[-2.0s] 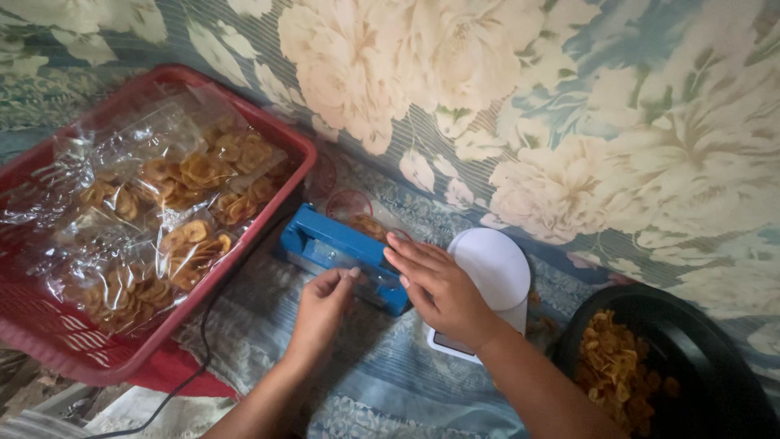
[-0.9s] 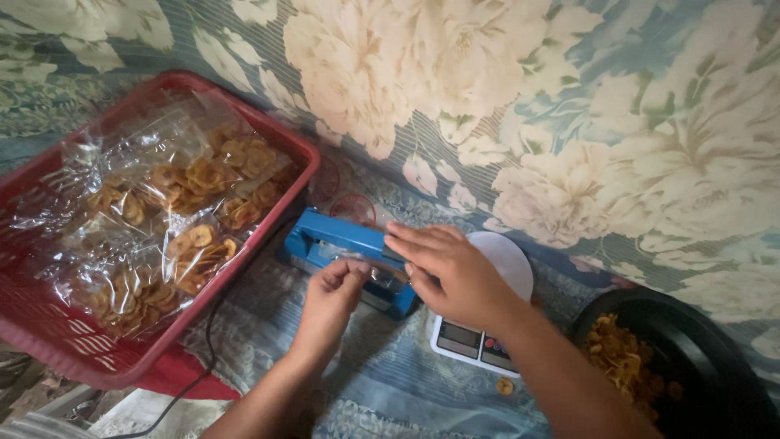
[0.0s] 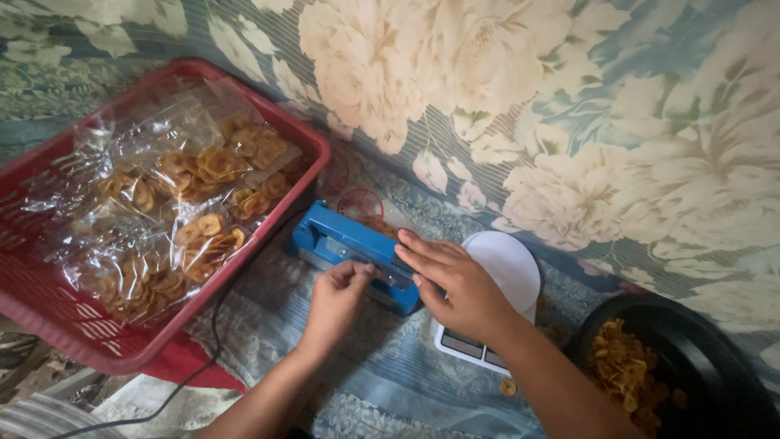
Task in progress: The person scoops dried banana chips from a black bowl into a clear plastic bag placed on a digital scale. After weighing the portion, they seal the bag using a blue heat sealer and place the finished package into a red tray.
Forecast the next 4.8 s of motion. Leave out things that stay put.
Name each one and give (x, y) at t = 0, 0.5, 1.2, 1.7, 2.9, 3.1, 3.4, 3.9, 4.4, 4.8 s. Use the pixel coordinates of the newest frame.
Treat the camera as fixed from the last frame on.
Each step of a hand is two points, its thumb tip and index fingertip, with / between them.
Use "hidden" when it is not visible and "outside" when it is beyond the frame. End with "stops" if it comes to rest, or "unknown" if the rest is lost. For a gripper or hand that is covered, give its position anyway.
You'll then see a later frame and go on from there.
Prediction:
clear packet of banana chips: (369, 241) (369, 235) (372, 233) (372, 234) (608, 324) (643, 345) (622, 345) (613, 321) (268, 199) (268, 199)
clear plastic bag: hidden hidden hidden hidden hidden hidden hidden hidden (436, 257) (477, 270)
left hand: (368, 268)/(377, 276) (364, 270)/(374, 278) (367, 271)/(373, 278) (368, 269)/(378, 276) (601, 254)/(593, 249) (584, 263)/(581, 232) (572, 302)/(588, 292) (555, 278)/(569, 278) (176, 109)/(115, 70) (473, 251)/(459, 172)
right hand: (418, 280)/(398, 249) (413, 282)/(395, 252) (416, 279)/(396, 249) (414, 277)/(398, 247) (553, 307)/(544, 280) (583, 312)/(566, 282) (570, 311)/(556, 290) (561, 331)/(555, 293) (443, 282)/(440, 272) (490, 278)/(493, 271)

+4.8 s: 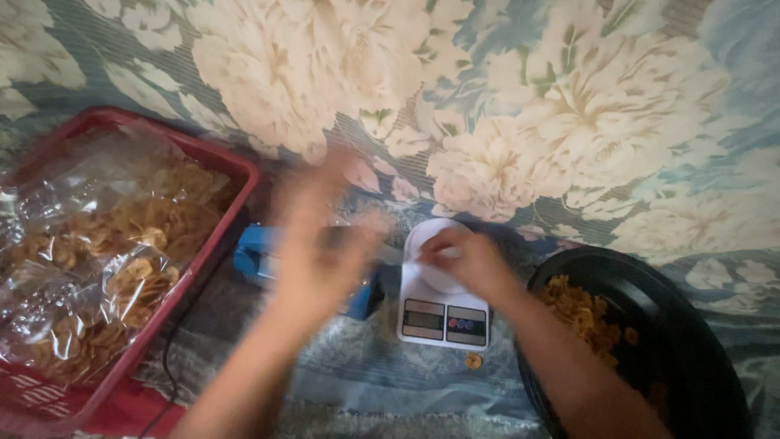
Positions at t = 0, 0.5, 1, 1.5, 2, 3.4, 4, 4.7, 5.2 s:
clear plastic bag: (412, 256) (583, 243) (603, 260) (602, 241) (588, 240) (566, 248) (549, 274) (546, 252) (551, 268)
left hand: (380, 223)/(347, 156) (541, 248)/(548, 243) (555, 263)/(565, 258) (556, 245)/(563, 248) (553, 242)/(534, 249) (540, 258)/(568, 252) (537, 290)/(558, 274) (521, 251)/(542, 235) (524, 273)/(546, 264)
right hand: (424, 261)/(426, 254) (664, 239)/(668, 239) (668, 237)/(673, 238) (657, 234)/(665, 234) (644, 234)/(670, 226) (597, 371)/(601, 365) (569, 297)/(562, 278) (585, 271)/(577, 252) (608, 324)/(607, 317)

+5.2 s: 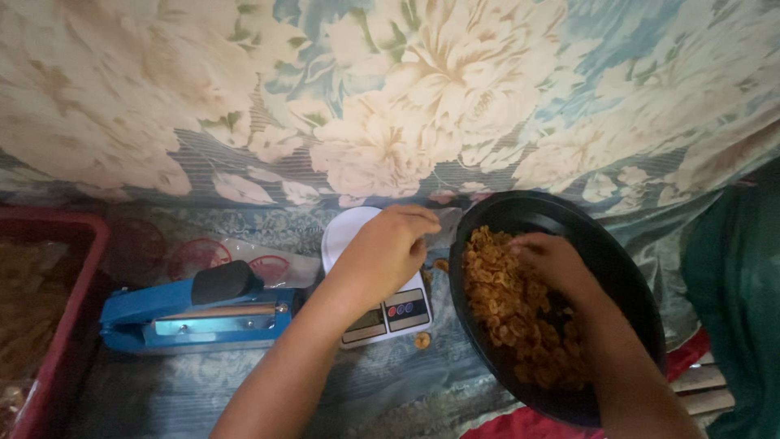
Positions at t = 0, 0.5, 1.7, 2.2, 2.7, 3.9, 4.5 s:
clear plastic bag: (441, 229) (437, 228) (438, 224) (437, 216) (425, 226) (430, 216) (431, 222)
left hand: (418, 244)/(436, 228) (418, 243)/(436, 227) (415, 243)/(433, 226) (423, 240)/(436, 224) (414, 250)/(422, 231) (409, 225)/(416, 213) (410, 230)/(419, 218)
right hand: (513, 251)/(511, 245) (528, 226)/(521, 221) (532, 247)/(529, 237) (526, 247)/(526, 243) (447, 238)/(436, 230) (547, 253)/(543, 243) (541, 250)/(530, 238)

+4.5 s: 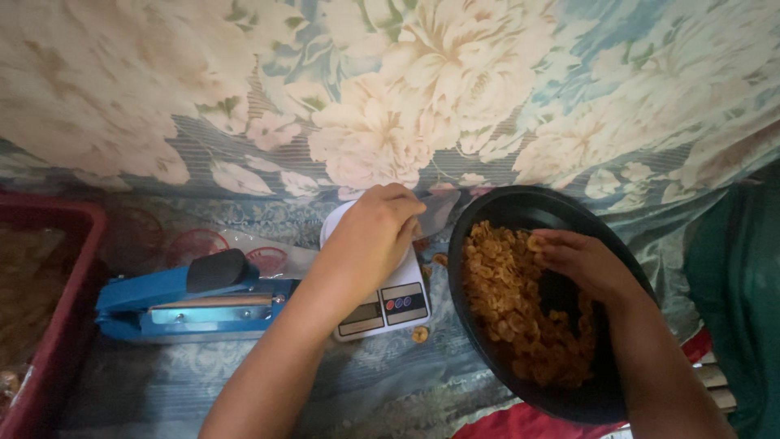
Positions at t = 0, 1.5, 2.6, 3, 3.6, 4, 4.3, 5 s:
clear plastic bag: (433, 216) (438, 231) (441, 231) (433, 235) (427, 229) (437, 240) (430, 236) (431, 239)
left hand: (411, 224)/(421, 212) (424, 247)/(436, 224) (423, 256)/(429, 235) (428, 258)/(432, 237) (411, 249)/(416, 225) (418, 265)/(418, 248) (413, 250)/(415, 241) (410, 255)/(418, 238)
right hand: (546, 248)/(535, 236) (463, 229)/(461, 214) (539, 298)/(532, 294) (465, 239)/(451, 217) (521, 317)/(521, 310) (509, 260)/(505, 239) (473, 247)/(464, 220) (517, 335)/(515, 325)

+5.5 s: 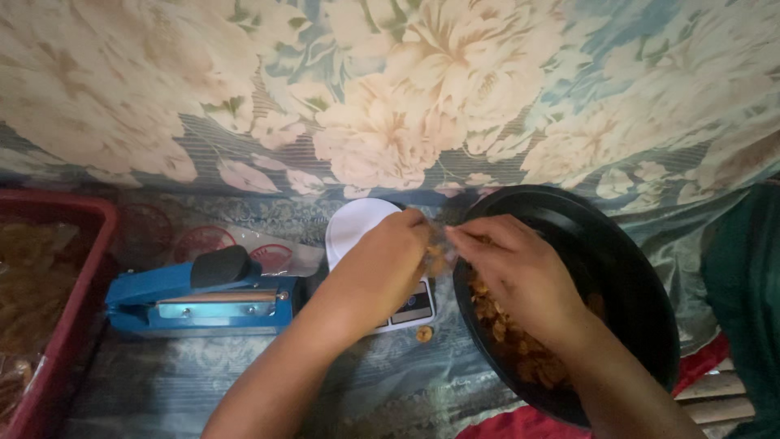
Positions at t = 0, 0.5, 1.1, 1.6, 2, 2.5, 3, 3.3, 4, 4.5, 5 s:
left hand: (425, 262)/(428, 247) (421, 251)/(423, 237) (423, 250)/(420, 240) (408, 254)/(418, 240) (411, 262)/(421, 247) (417, 263)/(418, 253) (408, 257)/(416, 243) (416, 264)/(423, 254) (423, 251)/(416, 241) (417, 254)/(420, 241) (411, 259)/(418, 245)
right hand: (473, 259)/(457, 233) (509, 331)/(503, 326) (504, 285)/(502, 264) (497, 297)/(494, 286) (510, 270)/(506, 258) (483, 244)/(475, 223) (507, 281)/(510, 279) (475, 248)/(477, 228) (519, 353)/(538, 301) (540, 257)/(536, 238) (520, 262)/(512, 245)

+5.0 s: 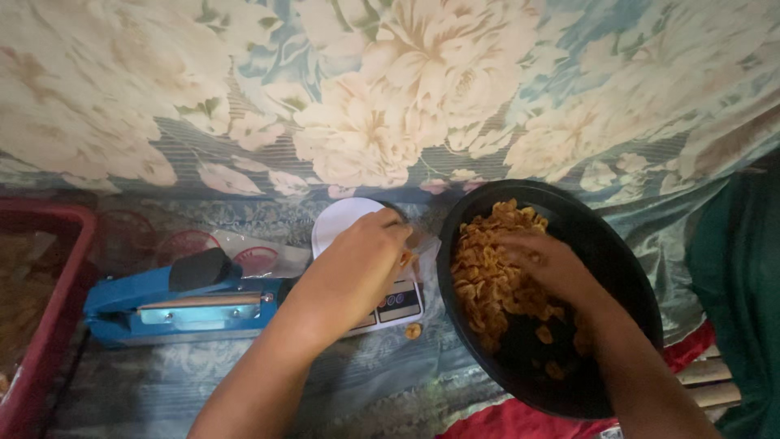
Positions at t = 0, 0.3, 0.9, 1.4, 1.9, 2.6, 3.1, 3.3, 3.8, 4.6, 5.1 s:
right hand: (509, 258)/(501, 241) (490, 257)/(491, 242) (494, 264)/(491, 255) (508, 239)/(508, 227) (466, 251)/(455, 233) (514, 272)/(511, 265) (454, 251)/(439, 229) (514, 239)/(507, 224) (530, 252)/(531, 239) (503, 253)/(493, 234) (486, 282)/(478, 267)

